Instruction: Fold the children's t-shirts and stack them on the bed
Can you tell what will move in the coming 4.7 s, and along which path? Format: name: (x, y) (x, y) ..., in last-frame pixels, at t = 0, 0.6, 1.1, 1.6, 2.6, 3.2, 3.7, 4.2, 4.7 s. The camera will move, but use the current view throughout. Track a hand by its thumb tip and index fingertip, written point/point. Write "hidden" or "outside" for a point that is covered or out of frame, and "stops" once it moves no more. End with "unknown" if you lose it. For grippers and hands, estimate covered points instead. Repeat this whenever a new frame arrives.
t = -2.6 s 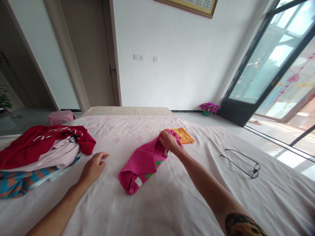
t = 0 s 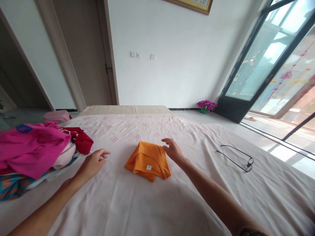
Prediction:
orange t-shirt: (148, 161) (147, 155) (136, 163) (135, 160) hidden (39, 148) stops
left hand: (104, 159)/(109, 153) (124, 152)/(126, 151) (100, 147)/(104, 148) (111, 160)/(117, 156) unknown
right hand: (163, 148)/(161, 143) (164, 141)/(162, 142) (169, 146)/(167, 145) (159, 148)/(159, 151) (162, 154)/(158, 153) stops

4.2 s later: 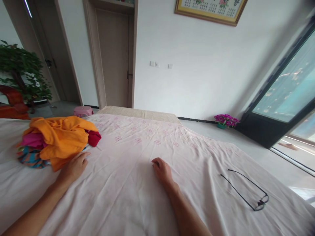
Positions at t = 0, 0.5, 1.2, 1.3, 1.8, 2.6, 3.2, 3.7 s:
orange t-shirt: (63, 137) (63, 137) (63, 137) (63, 137) (51, 122) (117, 162) (120, 166) (128, 156)
left hand: (86, 159)/(90, 153) (84, 158)/(88, 153) (69, 146)/(57, 140) (67, 139)/(49, 135) (72, 112)/(72, 113) (119, 148)/(120, 146) (131, 149)/(127, 148) (113, 116)/(114, 115)
right hand: (156, 165)/(153, 163) (155, 164)/(152, 162) (154, 164)/(151, 162) (154, 164)/(152, 162) (154, 163)/(152, 162) (146, 176)/(134, 174) (151, 178)/(150, 177) (169, 159)/(170, 160)

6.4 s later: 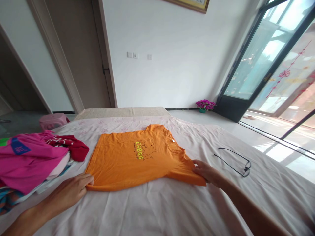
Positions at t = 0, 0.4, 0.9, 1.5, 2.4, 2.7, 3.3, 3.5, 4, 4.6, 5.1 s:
orange t-shirt: (138, 157) (138, 159) (138, 159) (138, 159) (135, 148) (134, 149) (138, 155) (137, 155) (137, 155) (137, 155) (135, 158)
left hand: (80, 188)/(88, 189) (127, 152)/(125, 146) (110, 153)/(105, 145) (96, 188)/(101, 177) (99, 153)/(96, 152) (96, 159)/(93, 152) (96, 171)/(99, 163) (117, 166)/(120, 160) (110, 171)/(109, 158) (113, 154)/(110, 146) (101, 145)/(101, 137)
right hand: (195, 171)/(189, 165) (163, 150)/(162, 142) (166, 149)/(166, 142) (192, 169)/(184, 163) (175, 136)/(176, 137) unknown

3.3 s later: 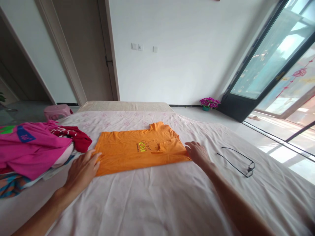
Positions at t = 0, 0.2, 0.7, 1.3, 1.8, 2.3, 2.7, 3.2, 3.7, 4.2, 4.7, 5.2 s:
orange t-shirt: (140, 149) (139, 149) (139, 149) (139, 149) (137, 152) (137, 150) (138, 156) stops
left hand: (99, 163)/(102, 155) (120, 159)/(123, 154) (113, 163)/(112, 151) (115, 148)/(113, 140) (104, 138)/(103, 130) (102, 136)/(104, 129) (108, 147)/(109, 145) (104, 153)/(108, 151) (100, 153)/(104, 152) (95, 158)/(104, 157) (115, 153)/(114, 151) (114, 154)/(113, 146)
right hand: (185, 147)/(184, 146) (167, 150)/(166, 143) (168, 147)/(169, 139) (160, 144)/(160, 137) (166, 128)/(165, 123) (172, 131)/(168, 125) (169, 135)/(170, 131) (177, 145)/(174, 137) (186, 147)/(182, 145) (188, 144)/(184, 143) (178, 135)/(179, 137) (178, 140)/(182, 137)

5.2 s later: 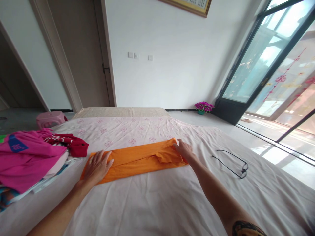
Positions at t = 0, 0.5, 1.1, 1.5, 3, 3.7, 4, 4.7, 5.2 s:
orange t-shirt: (136, 161) (136, 161) (136, 161) (136, 161) (130, 164) (131, 163) (133, 162) stops
left hand: (110, 160)/(109, 152) (110, 160)/(109, 152) (110, 160)/(109, 152) (109, 160)/(110, 152) (158, 155)/(160, 151) (163, 161)/(164, 159) (157, 168)/(161, 163) (98, 166)/(103, 165) (120, 154)/(123, 151)
right hand: (175, 144)/(178, 141) (177, 147)/(176, 145) (164, 157)/(164, 161) (172, 153)/(170, 153) (182, 150)/(173, 143) (183, 151)/(175, 149) (165, 153)/(166, 145) (158, 159)/(156, 160) (156, 148)/(155, 142)

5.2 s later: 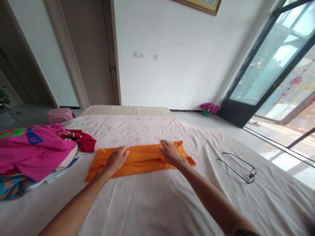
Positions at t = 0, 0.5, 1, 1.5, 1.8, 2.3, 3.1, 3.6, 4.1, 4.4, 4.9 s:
orange t-shirt: (140, 159) (140, 159) (140, 159) (140, 159) (140, 159) (140, 159) (141, 159) (150, 158) (160, 155) stops
left hand: (126, 152)/(129, 149) (119, 158)/(117, 148) (103, 158)/(100, 150) (96, 166)/(95, 156) (94, 166)/(97, 162) (100, 159)/(91, 157) (105, 158)/(104, 158) (126, 146)/(125, 144) (152, 156)/(151, 147) (144, 153)/(147, 146) (152, 162)/(149, 152)
right hand: (161, 147)/(160, 142) (171, 149)/(175, 143) (173, 149)/(174, 143) (164, 159)/(160, 158) (165, 160)/(161, 160) (168, 148)/(168, 145) (149, 163)/(147, 152) (156, 148)/(152, 150) (148, 151)/(149, 154) (156, 150)/(154, 148) (158, 153)/(159, 143)

